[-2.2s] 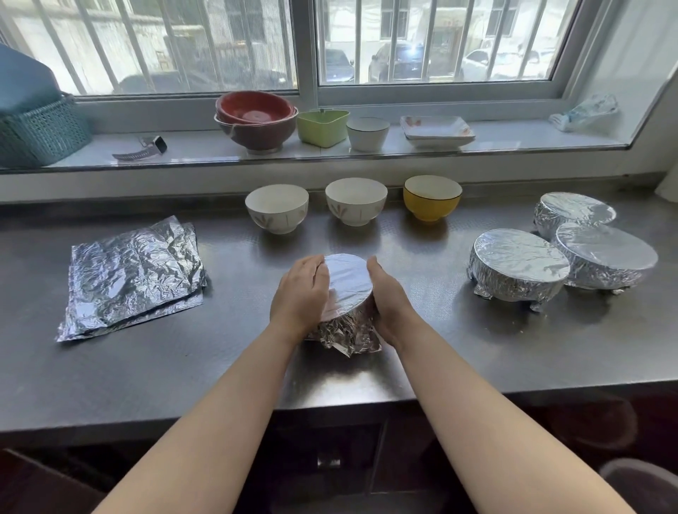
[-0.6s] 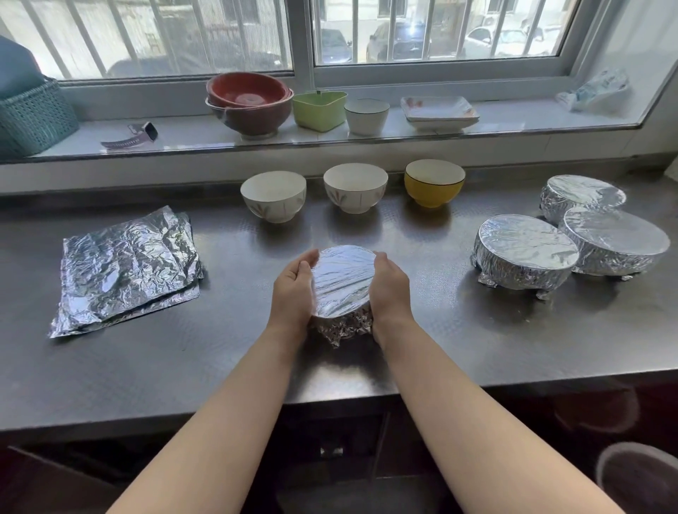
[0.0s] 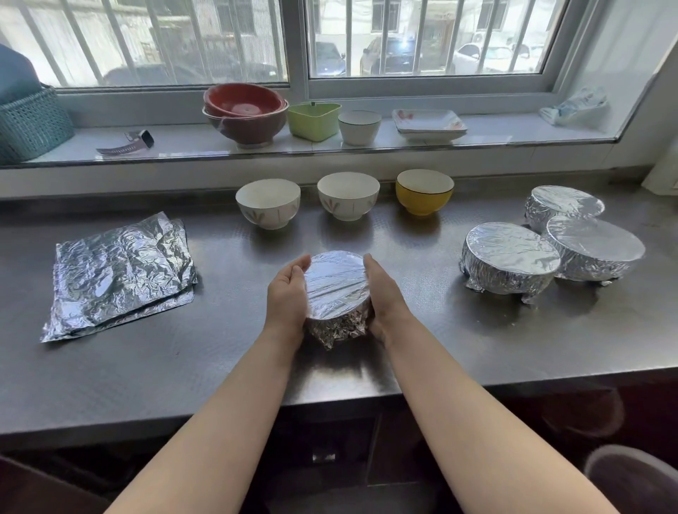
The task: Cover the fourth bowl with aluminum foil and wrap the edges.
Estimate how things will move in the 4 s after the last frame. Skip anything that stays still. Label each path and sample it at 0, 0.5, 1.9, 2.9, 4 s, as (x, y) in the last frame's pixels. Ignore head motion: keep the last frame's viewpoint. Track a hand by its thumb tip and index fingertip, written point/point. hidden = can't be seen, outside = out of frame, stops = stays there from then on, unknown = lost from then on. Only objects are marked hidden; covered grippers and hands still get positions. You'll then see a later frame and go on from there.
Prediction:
foil-covered bowl: (338, 295) (328, 293) (349, 298) (351, 299) (358, 301)
left hand: (298, 270)/(313, 259) (291, 271)/(306, 261) (312, 276)/(326, 261) (320, 285)/(330, 286) (328, 270)/(327, 258)
right hand: (361, 256)/(340, 269) (359, 257)/(336, 267) (376, 263)/(354, 277) (420, 249)/(396, 260) (413, 265)/(369, 272)

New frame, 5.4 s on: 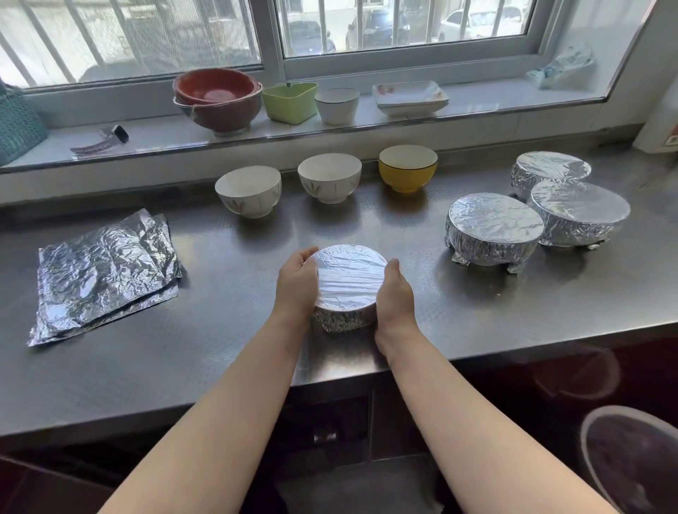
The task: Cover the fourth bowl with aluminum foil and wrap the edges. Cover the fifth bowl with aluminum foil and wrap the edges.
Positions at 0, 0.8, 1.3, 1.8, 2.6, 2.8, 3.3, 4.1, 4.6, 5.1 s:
foil-covered bowl: (347, 286) (346, 282) (346, 274) (347, 265) (405, 232) (406, 231) stops
white patterned bowl with yellow food: (249, 191) (249, 191) (249, 191) (249, 191) (249, 191) (249, 191) (249, 191) (248, 187) (245, 212) (275, 267)
aluminum foil sheet: (105, 274) (105, 274) (105, 274) (105, 274) (105, 274) (105, 274) (105, 274) (105, 274) (105, 275) (133, 269)
left hand: (313, 263)/(324, 250) (306, 262)/(303, 249) (316, 258)/(296, 249) (336, 276)/(323, 260) (393, 238)/(371, 224) (393, 234)/(370, 222) (305, 250)/(310, 237) (196, 247)/(194, 235) (177, 265)/(176, 259) (196, 245)/(205, 237)
right hand: (389, 258)/(364, 263) (384, 250)/(368, 248) (385, 243)/(389, 239) (357, 268)/(382, 242) (417, 261)/(424, 238) (411, 261)/(425, 232) (344, 246)/(342, 238) (247, 182)/(268, 189) (267, 223)/(266, 213) (307, 282)/(300, 261)

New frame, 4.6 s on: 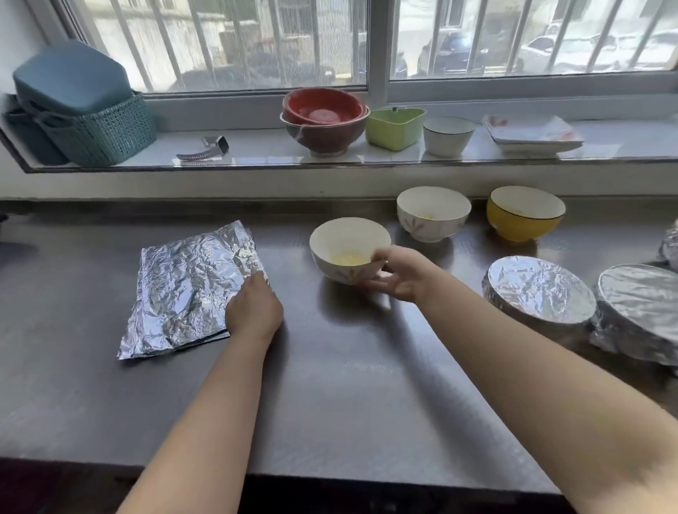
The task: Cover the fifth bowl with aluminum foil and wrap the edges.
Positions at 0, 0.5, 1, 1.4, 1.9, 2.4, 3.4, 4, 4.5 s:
white patterned bowl with yellow food: (350, 250) (388, 328) (394, 335) (394, 335) (394, 335) hidden hidden hidden hidden
aluminum foil sheet: (193, 288) (226, 294) (376, 263) (390, 264) (401, 326) (417, 345) (392, 326) stops
left hand: (265, 292)/(264, 284) (297, 281)/(303, 272) (329, 276)/(343, 268) (344, 292)/(363, 288) (345, 310)/(352, 288) (390, 292)/(389, 254) (387, 305)/(383, 274) (383, 306)/(374, 275) (380, 311)/(371, 309)
right hand: (370, 264)/(368, 251) (421, 349)/(408, 318) (454, 307)/(460, 277) (407, 271)/(402, 227) (434, 367)/(432, 366) (441, 292)/(432, 259) (402, 304)/(392, 275) (400, 303)/(402, 274) (411, 297)/(401, 279)

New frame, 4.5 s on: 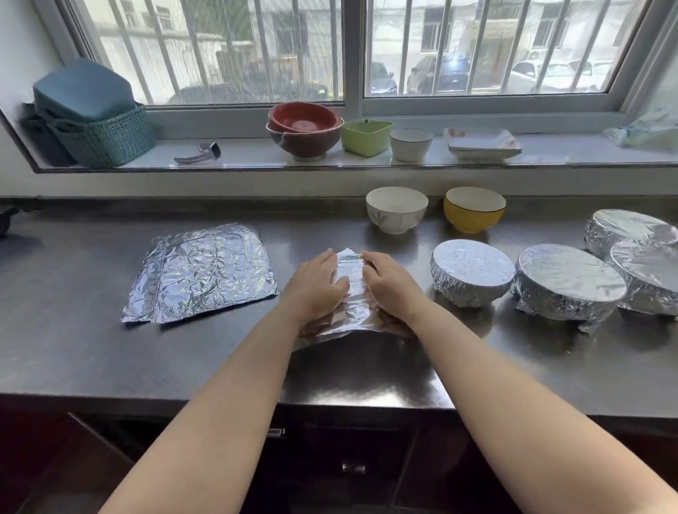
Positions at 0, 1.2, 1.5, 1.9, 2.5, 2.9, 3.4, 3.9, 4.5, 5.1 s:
aluminum foil sheet: (353, 293) (350, 287) (349, 288) (361, 314) (356, 293) (357, 288) (359, 288) (352, 289) (353, 288) (363, 289)
left hand: (342, 279)/(336, 279) (318, 273)/(336, 277) (304, 254)/(315, 263) (347, 266)/(345, 256) (375, 326)/(354, 280) (374, 326)/(351, 284) (373, 327)/(350, 284) (347, 263)/(339, 249) (332, 273)/(331, 260) (366, 274)/(353, 255)
right hand: (366, 267)/(361, 255) (378, 259)/(365, 256) (394, 250)/(379, 249) (348, 259)/(335, 250) (355, 247)/(357, 267) (365, 251)/(361, 264) (398, 240)/(381, 243) (368, 262)/(364, 256) (391, 270)/(379, 260) (372, 260)/(360, 254)

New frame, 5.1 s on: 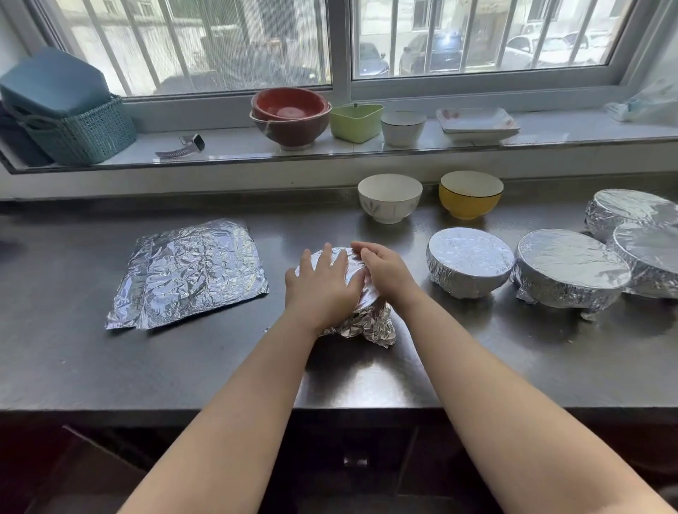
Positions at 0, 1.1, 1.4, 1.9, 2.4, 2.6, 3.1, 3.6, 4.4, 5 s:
white patterned bowl with yellow food: (349, 289) (341, 293) (337, 290) (349, 296) (344, 296) (342, 296) (335, 294) (328, 291) (347, 295) (360, 306)
aluminum foil sheet: (356, 284) (348, 288) (344, 283) (354, 287) (346, 288) (344, 288) (337, 285) (329, 282) (349, 288) (362, 301)
left hand: (358, 269)/(344, 249) (337, 269)/(332, 248) (333, 269)/(330, 247) (348, 270)/(337, 254) (334, 258)/(324, 243) (328, 254)/(320, 243) (308, 253)/(314, 269) (304, 252)/(312, 254) (323, 252)/(326, 258) (357, 260)/(353, 264)
right hand: (365, 254)/(352, 247) (359, 256)/(334, 268) (359, 249)/(334, 263) (381, 247)/(373, 244) (379, 261)/(371, 249) (380, 264)/(365, 260) (366, 255)/(348, 259) (345, 261)/(337, 260) (413, 253)/(388, 270) (385, 265)/(387, 260)

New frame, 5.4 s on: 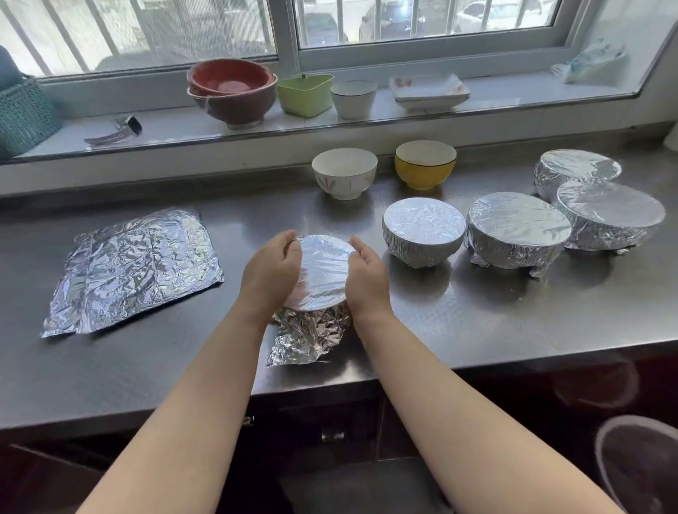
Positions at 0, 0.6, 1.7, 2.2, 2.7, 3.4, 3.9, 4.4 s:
left hand: (293, 244)/(296, 240) (278, 260)/(291, 236) (276, 270)/(284, 242) (303, 244)/(298, 233) (287, 254)/(304, 244) (281, 276)/(301, 262) (295, 238)/(309, 235) (287, 253)/(311, 248)
right hand: (351, 256)/(349, 240) (344, 254)/(326, 253) (398, 228)/(383, 228) (349, 242)/(365, 229) (372, 243)/(348, 246) (382, 203)/(356, 244) (355, 250)/(362, 241) (372, 253)/(353, 252)

